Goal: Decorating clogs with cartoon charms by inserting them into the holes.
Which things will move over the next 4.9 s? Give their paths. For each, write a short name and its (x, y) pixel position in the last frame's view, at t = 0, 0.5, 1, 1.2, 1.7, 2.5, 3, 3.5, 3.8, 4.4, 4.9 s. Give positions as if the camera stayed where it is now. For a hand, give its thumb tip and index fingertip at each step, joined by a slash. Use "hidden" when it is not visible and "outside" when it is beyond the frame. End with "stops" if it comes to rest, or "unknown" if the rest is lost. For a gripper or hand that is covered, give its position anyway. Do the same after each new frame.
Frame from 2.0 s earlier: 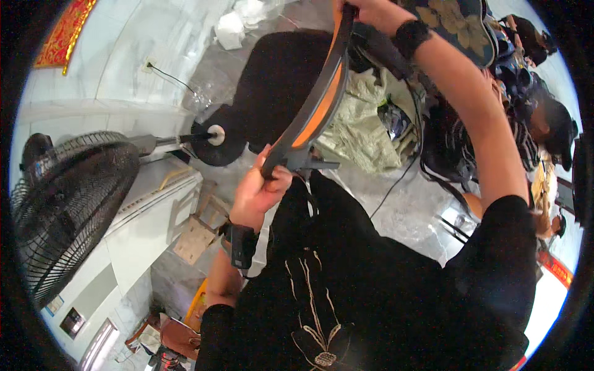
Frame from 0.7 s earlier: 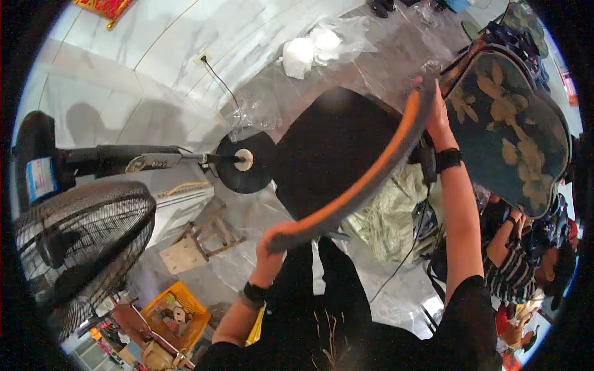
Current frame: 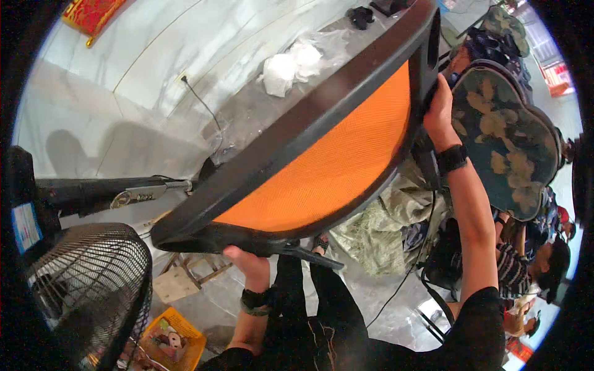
office chair with orange mesh back: (320, 162) (317, 116) (332, 42) (332, 23) outside (376, 14) (396, 34) (406, 31) (410, 26) (387, 35) (398, 16)
left hand: (221, 238)/(230, 218) (132, 203)/(146, 182) (135, 68)/(156, 72) (160, 17)/(176, 26) outside outside outside outside outside outside outside
right hand: (437, 72)/(420, 69) (495, 59)/(484, 47) (485, 57)/(478, 47) (483, 52)/(473, 43) (470, 39)/(462, 33) (464, 85)/(457, 76) (468, 89)/(463, 87) (447, 78)/(441, 73) (447, 72)/(442, 71) (387, 88)/(384, 89) (387, 35)/(384, 35)

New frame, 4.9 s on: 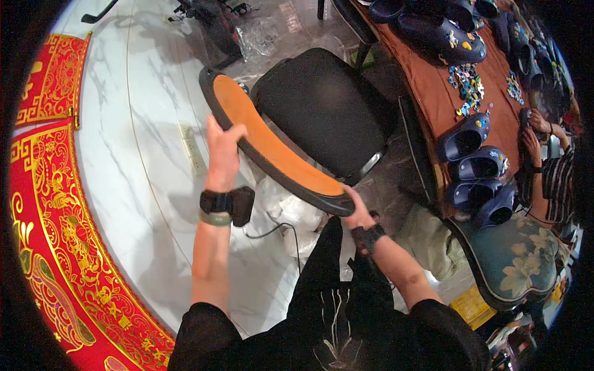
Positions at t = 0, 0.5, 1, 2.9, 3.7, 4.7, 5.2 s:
office chair with orange mesh back: (302, 128) (284, 131) (279, 143) (318, 52) hidden hidden hidden
left hand: (249, 129)/(236, 109) (274, 212)/(258, 194) (247, 220)/(236, 203) (290, 21)/(293, 18) (294, 78)/(298, 79) (309, 57)/(313, 58) (329, 50)/(334, 51)
right hand: (345, 189)/(338, 185) (306, 204)/(301, 207) (414, 237)/(415, 230) (384, 244)/(373, 244) (350, 153)/(350, 158) (370, 132)/(371, 131) (379, 125)/(382, 123)

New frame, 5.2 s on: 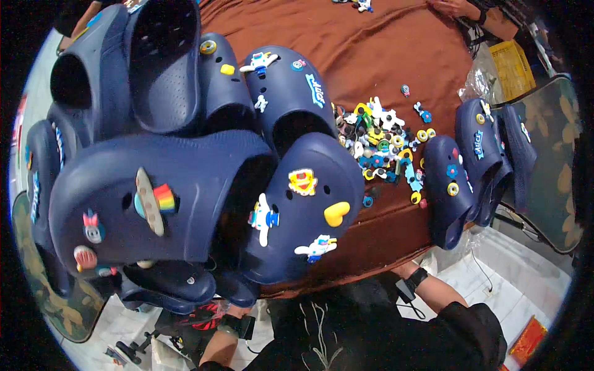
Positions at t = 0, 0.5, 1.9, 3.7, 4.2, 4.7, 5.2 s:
navy clog with yellow heart charm: (302, 209) (302, 209) (302, 209) (302, 209) (297, 201) (342, 142) (354, 141)
navy clog: (447, 190) (447, 190) (447, 190) (447, 190) (447, 189) (436, 234) (372, 254)
left hand: (257, 266)/(256, 256) (268, 276)/(266, 269) (240, 314)/(233, 293) unknown
right hand: (367, 253)/(363, 241) (368, 249)/(362, 241) (400, 305)/(396, 298) unknown

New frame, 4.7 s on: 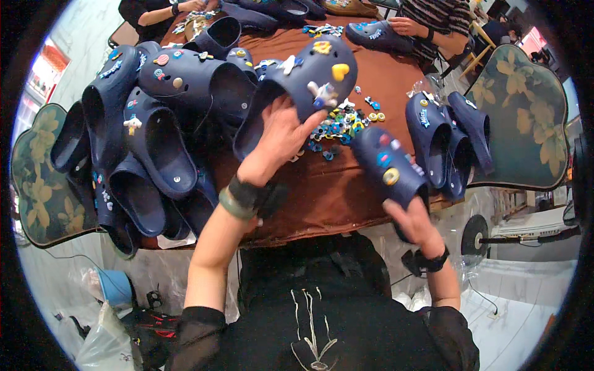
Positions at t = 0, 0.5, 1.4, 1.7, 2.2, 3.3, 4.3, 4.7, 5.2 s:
navy clog with yellow heart charm: (299, 91) (311, 106) stops
navy clog: (392, 174) (334, 195) (302, 205) (301, 206) (302, 196) (278, 199) (291, 190) (301, 178) (295, 182)
left hand: (322, 117)/(316, 101) (316, 192)/(298, 152) (278, 206)/(279, 175) (280, 212)/(278, 187) (310, 245)/(312, 219) (302, 191)/(304, 199) (294, 156)/(314, 158) (299, 148)/(316, 152) (288, 155)/(299, 162)
right hand: (386, 204)/(391, 171) (306, 207)/(312, 185) (375, 165)/(378, 160) (370, 161)/(376, 152) (301, 168)/(296, 158) (284, 162)/(296, 160) (320, 168)/(328, 147) (337, 160)/(334, 151) (330, 162)/(335, 156)

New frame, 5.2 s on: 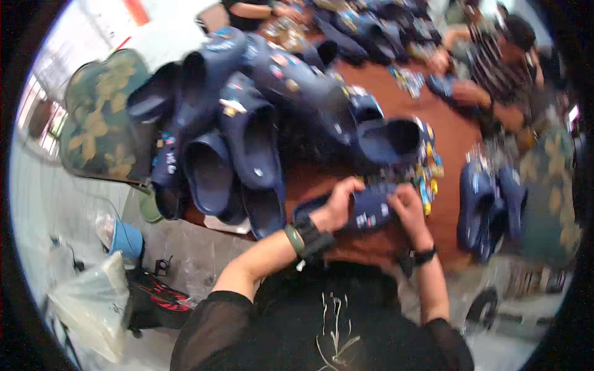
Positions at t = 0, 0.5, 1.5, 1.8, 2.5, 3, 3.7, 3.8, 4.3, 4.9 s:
small white figure charm: (361, 220) (361, 220) (361, 220) (361, 220) (361, 220) (365, 228) (389, 226) (410, 215) hidden hidden
pink and blue candy charm: (372, 221) (372, 221) (372, 221) (370, 228) (392, 234) (374, 240) (395, 240) (419, 229) (413, 221) hidden
left hand: (358, 183)/(366, 192) (349, 182)/(368, 191) (369, 185)/(378, 194) (371, 216)/(370, 217) (368, 203)/(364, 204) (369, 200)/(372, 200) (368, 201)/(370, 204) (370, 203)/(372, 203) (373, 206)/(379, 204) (373, 214)/(363, 194)
right hand: (389, 200)/(395, 196) (382, 213)/(391, 189) (409, 191)/(405, 202) (374, 229)/(382, 214) (381, 222)/(385, 214) (360, 229)/(368, 225) (385, 226)/(390, 224) (410, 216)/(411, 215) (413, 202)/(417, 199) (389, 203)/(396, 185)

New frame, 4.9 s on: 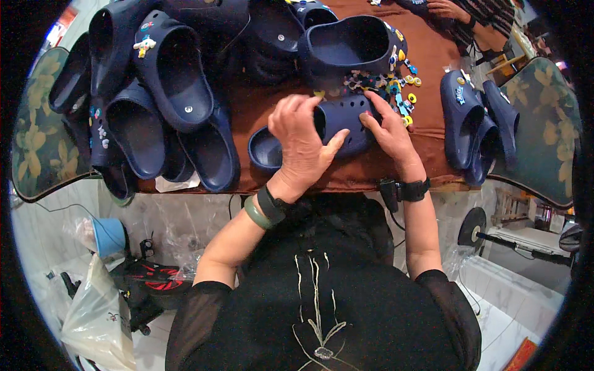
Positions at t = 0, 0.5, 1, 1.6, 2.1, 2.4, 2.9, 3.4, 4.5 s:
blue and white lettered charm: hidden hidden hidden hidden (404, 97) (356, 135) (342, 149) (336, 145) (347, 162)
blue flower charm: hidden hidden hidden (394, 136) (394, 136) (394, 136) (394, 136) hidden (375, 121)
left hand: (344, 132)/(326, 107) (344, 131)/(340, 110) unknown
right hand: (361, 117)/(367, 95) (358, 108)/(370, 103) (371, 100)/(376, 103) (400, 101)/(405, 98) (404, 103)/(406, 104) (366, 135)/(369, 115) (346, 152)/(353, 144) (339, 144)/(353, 138) (375, 127)/(379, 111)

